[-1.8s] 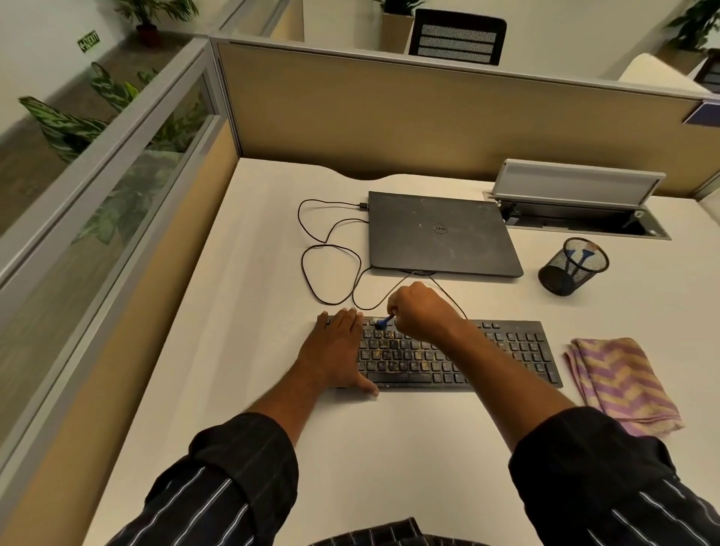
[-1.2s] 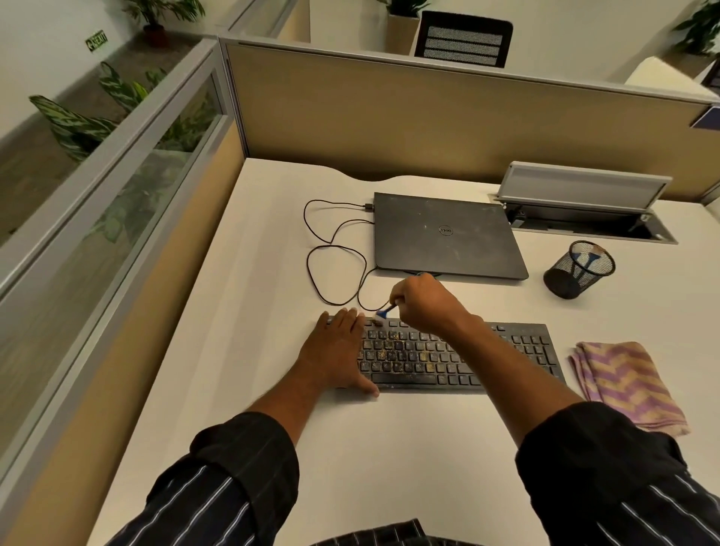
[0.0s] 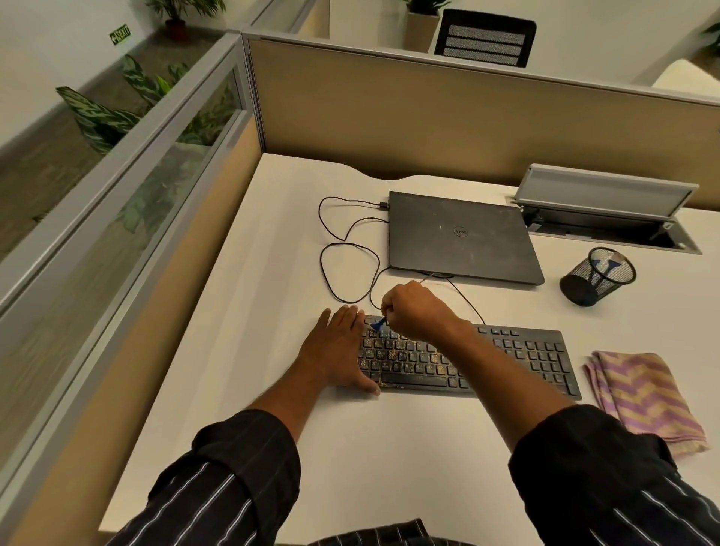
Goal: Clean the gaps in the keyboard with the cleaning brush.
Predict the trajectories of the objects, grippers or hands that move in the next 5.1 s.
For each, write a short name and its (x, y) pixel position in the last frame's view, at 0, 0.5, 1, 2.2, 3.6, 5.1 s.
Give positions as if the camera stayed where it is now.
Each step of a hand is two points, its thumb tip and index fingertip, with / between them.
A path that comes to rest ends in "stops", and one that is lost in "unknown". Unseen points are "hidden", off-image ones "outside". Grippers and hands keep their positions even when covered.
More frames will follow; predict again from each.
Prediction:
small blue cleaning brush: (381, 322) (381, 318) (382, 306) (371, 312) (354, 314) (350, 310)
left hand: (382, 387)/(362, 307) (381, 386)/(362, 308) (378, 387)/(358, 307) (371, 387)/(349, 305) (364, 388)/(332, 305) (358, 391)/(328, 306)
right hand: (392, 311)/(387, 315) (390, 308)/(388, 311) (393, 303)/(387, 300) (380, 303)/(379, 310) (363, 306)/(359, 301) (360, 304)/(353, 300)

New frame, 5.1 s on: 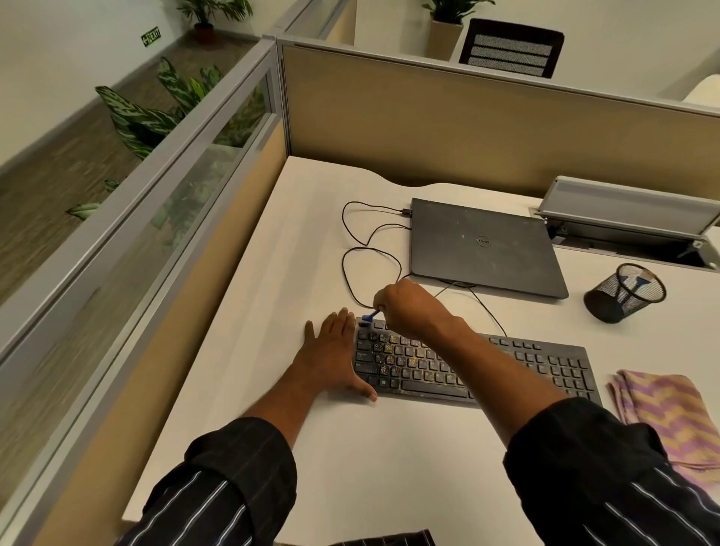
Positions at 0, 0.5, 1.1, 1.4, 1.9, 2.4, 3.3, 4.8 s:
small blue cleaning brush: (372, 315) (392, 327) (408, 322) (426, 334) (428, 326) (433, 326) (457, 334) (540, 352)
left hand: (377, 396)/(349, 310) (374, 397)/(356, 309) (388, 400)/(380, 312) (393, 401)/(385, 313) (397, 402)/(391, 317) (407, 402)/(404, 316) (452, 403)/(444, 318) (478, 408)/(473, 323)
right hand: (384, 310)/(376, 306) (400, 317)/(405, 323) (421, 307)/(422, 317) (431, 316)/(437, 321) (438, 309)/(439, 322) (447, 313)/(447, 321) (472, 321)/(469, 330) (547, 337)/(552, 340)

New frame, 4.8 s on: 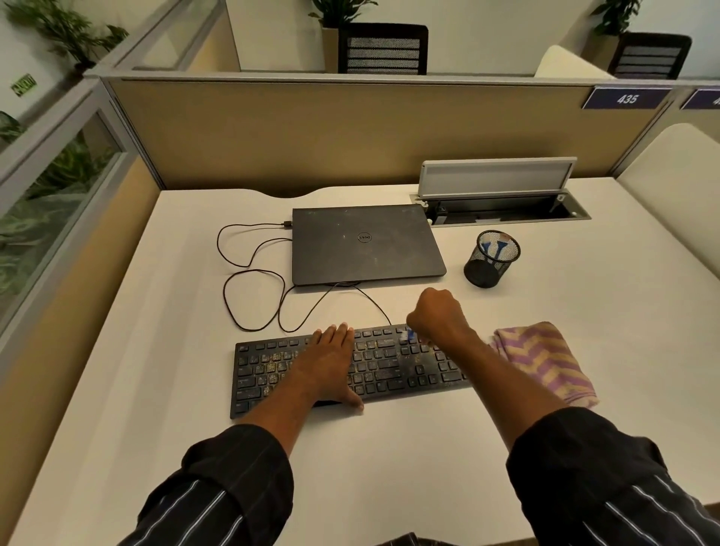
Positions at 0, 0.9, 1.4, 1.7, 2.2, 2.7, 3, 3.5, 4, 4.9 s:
small blue cleaning brush: (411, 334) (424, 331) (422, 332) (408, 335) (401, 325) (394, 334) (393, 324) (388, 335) (378, 338) (384, 345)
left hand: (366, 403)/(352, 321) (381, 401)/(366, 321) (381, 401)/(366, 322) (378, 403)/(365, 323) (364, 403)/(354, 326) (362, 404)/(354, 326) (362, 403)/(354, 327) (361, 403)/(352, 327) stops
right hand: (413, 318)/(420, 320) (429, 317)/(435, 314) (426, 322)/(428, 318) (417, 325)/(415, 322) (403, 325)/(408, 316) (397, 329)/(399, 322) (395, 324)/(402, 318) (393, 329)/(396, 324) (383, 331)/(386, 330) (384, 332)/(389, 327)

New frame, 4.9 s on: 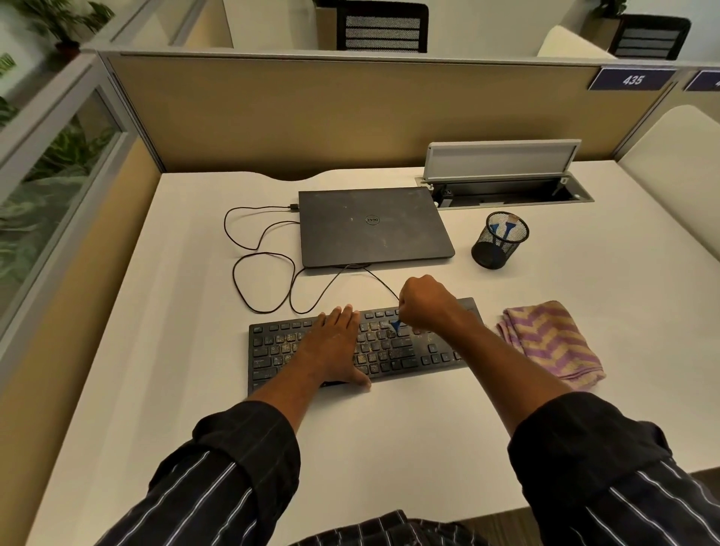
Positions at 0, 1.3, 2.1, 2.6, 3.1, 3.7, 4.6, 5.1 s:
small blue cleaning brush: (398, 324) (383, 315) (393, 310) (380, 325) (382, 318) (376, 325) (367, 315) (363, 316)
left hand: (371, 381)/(358, 306) (372, 382)/(357, 307) (372, 382)/(357, 306) (369, 382)/(351, 306) (366, 382)/(349, 306) (366, 382)/(349, 307) (367, 383)/(348, 306) (362, 383)/(342, 306)
right hand: (399, 311)/(403, 306) (392, 304)/(391, 309) (401, 300)/(402, 302) (385, 315)/(387, 313) (390, 306)/(392, 307) (378, 312)/(382, 313) (378, 302)/(378, 312) (371, 305)/(371, 314)

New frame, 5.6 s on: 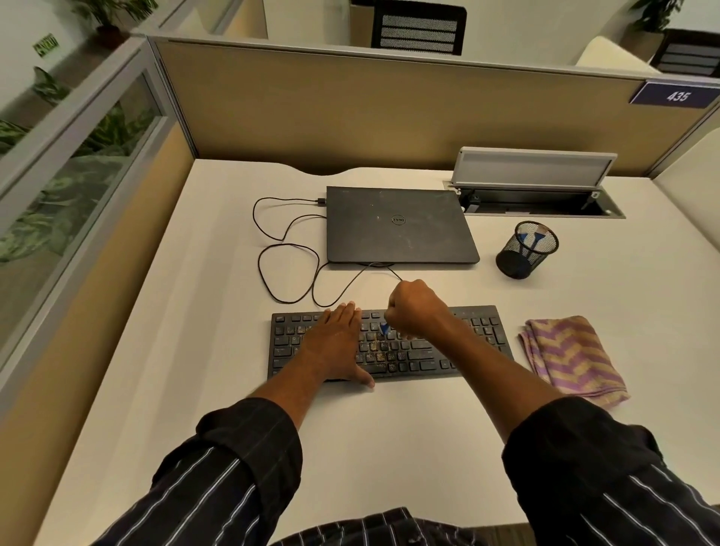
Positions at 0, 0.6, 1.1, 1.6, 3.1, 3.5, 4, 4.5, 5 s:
small blue cleaning brush: (386, 326) (382, 321) (382, 319) (374, 313) (353, 318) (350, 324) (350, 313) (342, 320) (345, 328)
left hand: (377, 382)/(359, 302) (373, 381)/(355, 303) (367, 381)/(349, 302) (366, 381)/(347, 302) (354, 383)/(334, 305) (351, 382)/(332, 306) (351, 382)/(332, 305) (348, 383)/(329, 305) (342, 383)/(323, 304)
right hand: (391, 311)/(392, 316) (389, 309)/(389, 314) (387, 308)/(390, 311) (382, 302)/(383, 312) (360, 305)/(360, 312) (354, 311)/(355, 314) (359, 304)/(359, 311) (350, 311)/(349, 317) (348, 315)/(351, 319)

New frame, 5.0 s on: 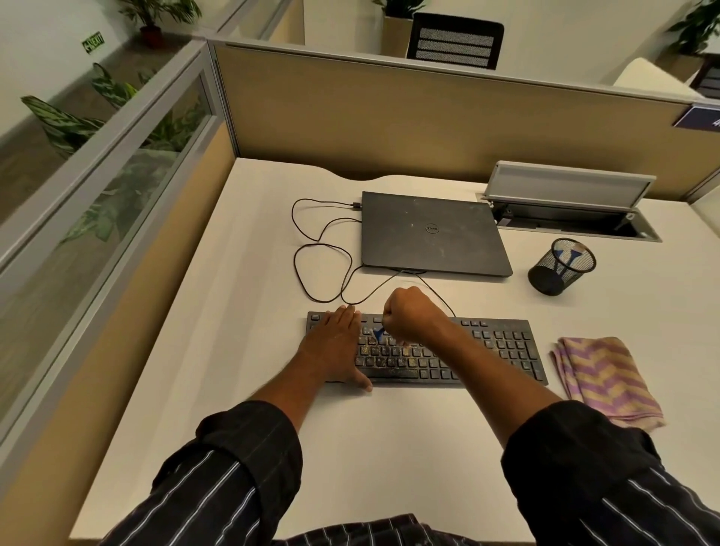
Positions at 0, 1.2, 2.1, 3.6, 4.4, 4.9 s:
small blue cleaning brush: (380, 331) (363, 324) (349, 313) (339, 317) (328, 314) (331, 327)
left hand: (374, 385)/(358, 305) (359, 384)/(347, 305) (351, 384)/(337, 306) (339, 386)/(324, 305) (335, 386)/(321, 306) (330, 386)/(314, 304)
right hand: (385, 319)/(387, 323) (371, 310)/(371, 317) (358, 305)/(356, 312) (350, 305)/(347, 314) (345, 308)/(339, 319) (341, 315)/(340, 323)

